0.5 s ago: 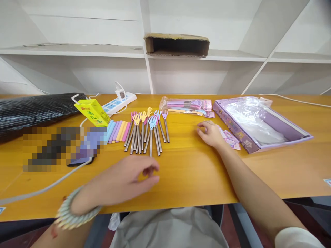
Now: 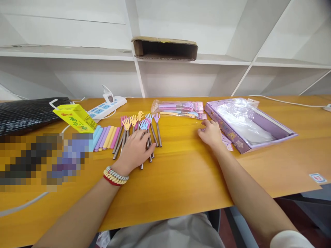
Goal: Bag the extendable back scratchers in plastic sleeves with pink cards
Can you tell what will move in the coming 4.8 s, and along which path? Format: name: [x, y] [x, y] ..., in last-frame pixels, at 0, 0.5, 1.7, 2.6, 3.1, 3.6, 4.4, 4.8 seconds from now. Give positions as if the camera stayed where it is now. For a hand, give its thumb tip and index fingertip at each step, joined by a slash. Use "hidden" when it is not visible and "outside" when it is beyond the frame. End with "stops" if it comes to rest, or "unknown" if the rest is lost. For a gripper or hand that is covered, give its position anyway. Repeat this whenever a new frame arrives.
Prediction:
blue claw back scratcher with metal handle: [143, 140] [143, 140] [161, 147] [182, 138] [182, 139] [179, 133] [164, 137] [163, 137]
left hand: [155, 144]/[152, 135] [148, 139]/[145, 135] [163, 142]/[158, 148] [187, 140]/[185, 145] [160, 151]/[161, 151] [166, 156]/[164, 156] [153, 144]/[143, 151] [152, 144]/[141, 150]
right hand: [202, 129]/[202, 123] [197, 127]/[195, 127] [174, 150]/[176, 153] [177, 153]/[178, 156] [177, 145]/[179, 156] [174, 143]/[169, 150] [181, 137]/[182, 136] [183, 134]/[182, 138]

